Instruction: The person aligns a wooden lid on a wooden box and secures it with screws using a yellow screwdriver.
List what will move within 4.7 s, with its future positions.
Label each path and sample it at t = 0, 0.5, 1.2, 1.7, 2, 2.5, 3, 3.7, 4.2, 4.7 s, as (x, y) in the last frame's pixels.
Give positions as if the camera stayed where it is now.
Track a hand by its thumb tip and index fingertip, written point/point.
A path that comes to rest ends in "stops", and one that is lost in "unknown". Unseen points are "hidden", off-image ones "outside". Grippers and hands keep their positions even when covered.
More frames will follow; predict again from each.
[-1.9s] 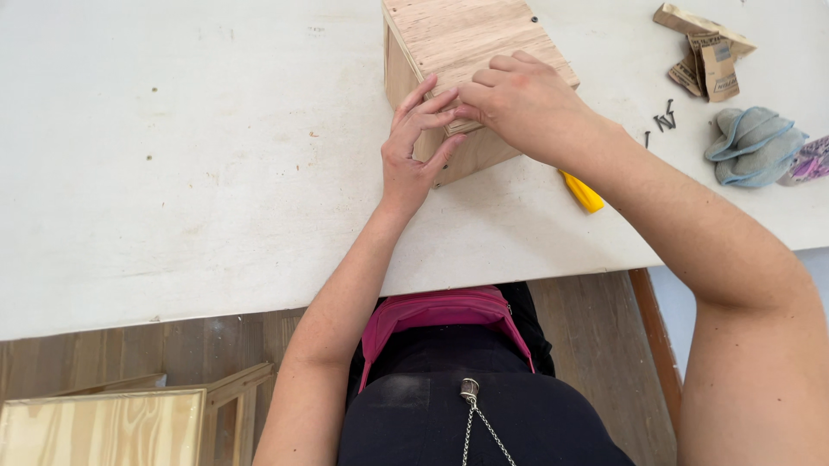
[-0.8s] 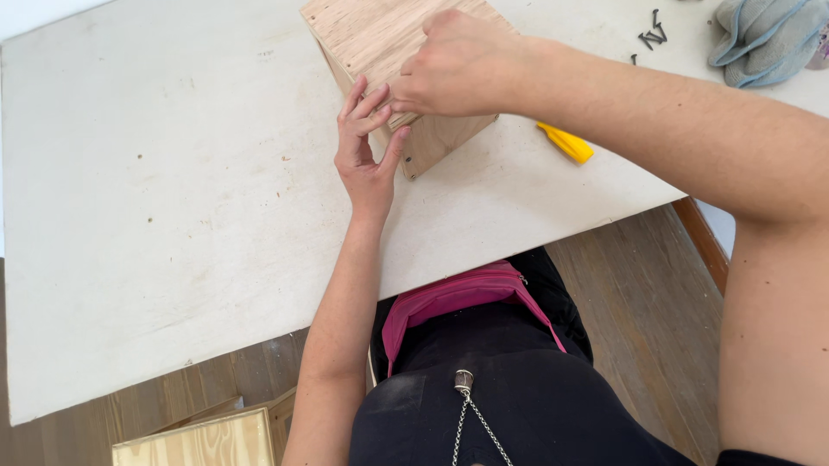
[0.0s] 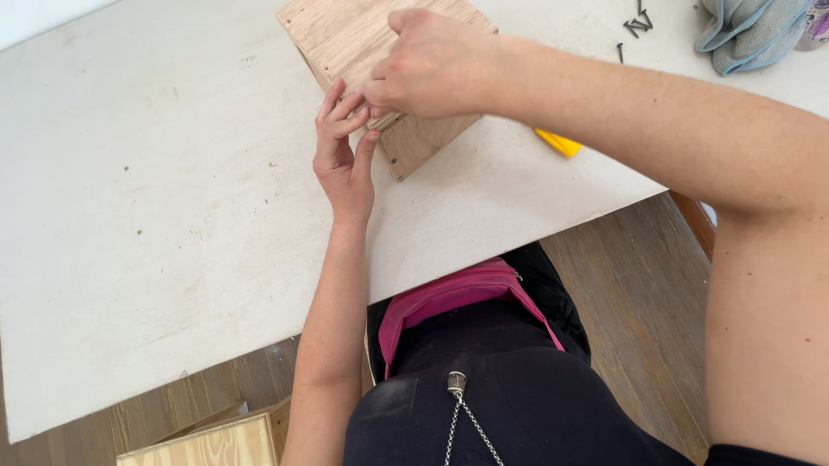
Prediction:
wooden box with lid: (389, 70) (388, 69) (388, 68) (388, 64) (390, 63) (377, 52) stops
yellow screwdriver: (547, 135) (547, 135) (547, 135) (547, 135) (547, 135) (529, 121) outside outside outside outside
left hand: (373, 128)/(368, 119) (388, 131)/(370, 116) (390, 128)/(372, 116) (390, 131)/(372, 117) (391, 132)/(372, 117) (400, 135)/(374, 109) (394, 136)/(375, 112) (394, 129)/(381, 105) stops
right hand: (382, 95)/(405, 96) (382, 92)/(407, 97) (371, 39)/(391, 44) (391, 104)/(395, 102) (401, 71)/(405, 59) (529, 153)/(540, 115) (703, 21)/outside outside outside outside

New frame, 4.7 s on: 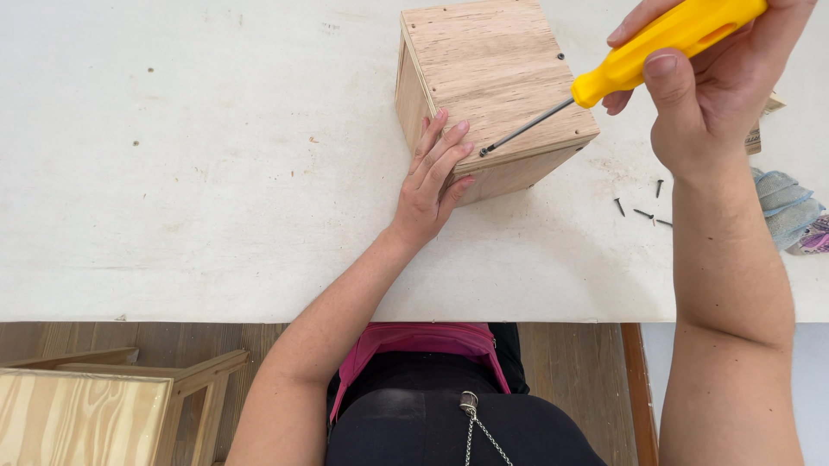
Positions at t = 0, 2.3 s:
yellow screwdriver: (609, 75) (522, 74)
right hand: (657, 42)/outside (567, 54)/(535, 50)

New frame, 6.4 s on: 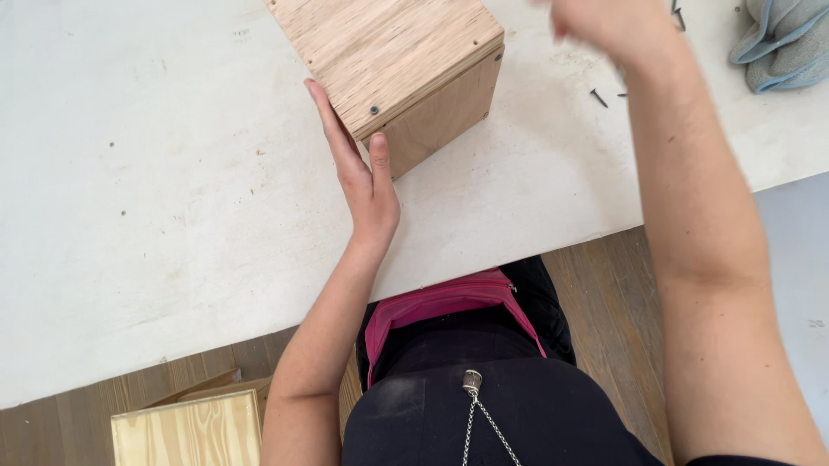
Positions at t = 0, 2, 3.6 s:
wooden box with lid: (395, 65) (380, 85) (364, 59)
left hand: (373, 133)/(313, 89) (318, 122)/(312, 86) (331, 116)/(322, 104)

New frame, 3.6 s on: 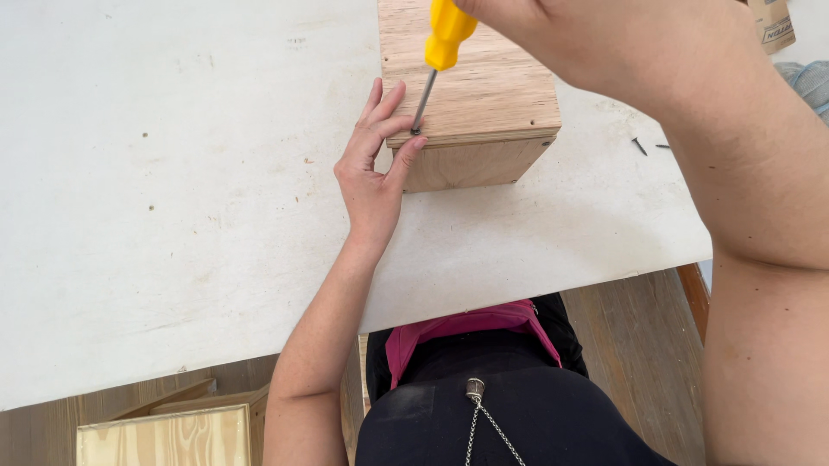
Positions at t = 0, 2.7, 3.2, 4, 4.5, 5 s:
yellow screwdriver: hidden hidden hidden (536, 86) (516, 40) (535, 68)
left hand: (422, 135)/(418, 123) (418, 127)/(417, 124) (423, 128)/(406, 131) (411, 144)/(390, 86) (404, 144)/(395, 95) (402, 142)/(374, 89)

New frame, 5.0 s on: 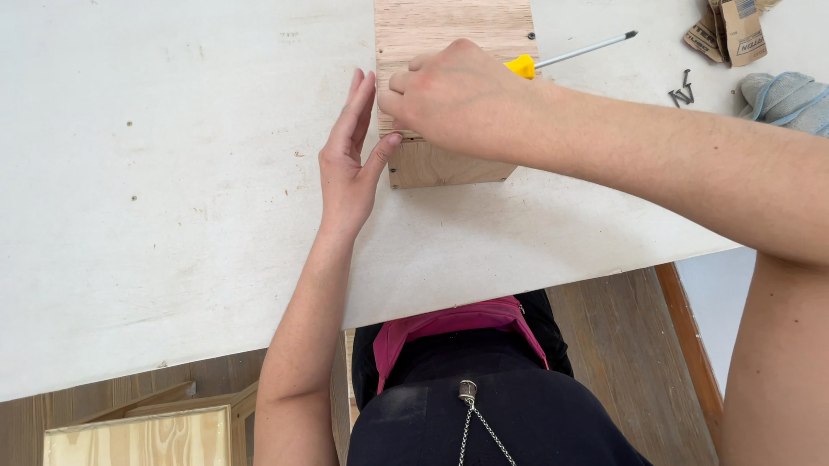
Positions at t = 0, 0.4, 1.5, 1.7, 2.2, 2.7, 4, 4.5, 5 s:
yellow screwdriver: (528, 66) (569, 62) (537, 56) (538, 76) (547, 62) (543, 54) (638, 50) hidden hidden
small dark screw: hidden (408, 118) hidden hidden hidden hidden (453, 105) (529, 113) (530, 107)
left hand: (397, 134)/(371, 80) (399, 136)/(386, 94) (401, 137)/(391, 98) (401, 137)/(390, 97) (401, 136)/(391, 97) (401, 137)/(391, 100) (412, 141)/(394, 99) (416, 140)/(398, 105) (416, 137)/(400, 107)
right hand: (411, 115)/(417, 114) (392, 149)/(418, 109) (406, 122)/(426, 119) (420, 114)/(437, 124) (395, 136)/(435, 109) (400, 125)/(429, 112) (472, 87)/(463, 98) (550, 82)/(540, 100) (531, 103)/(542, 101)

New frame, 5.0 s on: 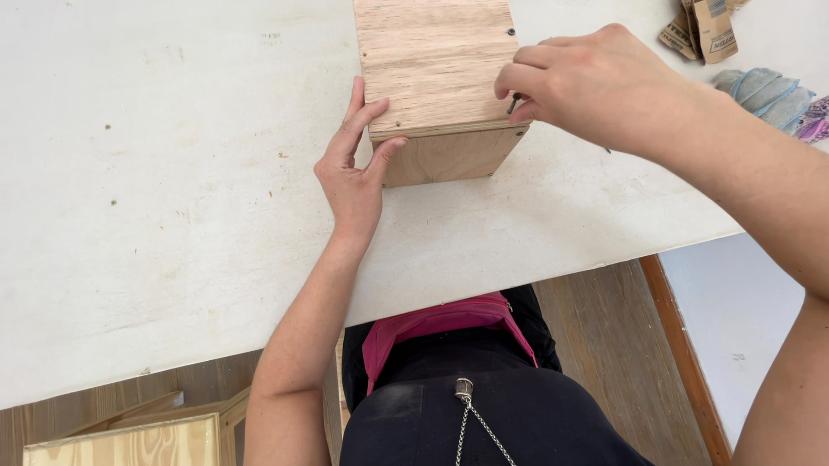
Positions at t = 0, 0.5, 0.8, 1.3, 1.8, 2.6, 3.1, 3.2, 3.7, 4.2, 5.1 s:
yellow screwdriver: hidden hidden hidden (691, 93) (706, 87) (723, 97) (725, 81) hidden hidden hidden hidden
right hand: (514, 100)/(525, 98) (521, 98)/(520, 99) (518, 91)/(523, 94) (501, 99)/(544, 91) (508, 94)/(547, 88) (537, 89)/(530, 95) (533, 90)/(539, 92) (510, 95)/(545, 91) (515, 94)/(538, 90) (512, 101)/(542, 91) (525, 104)/(531, 88)

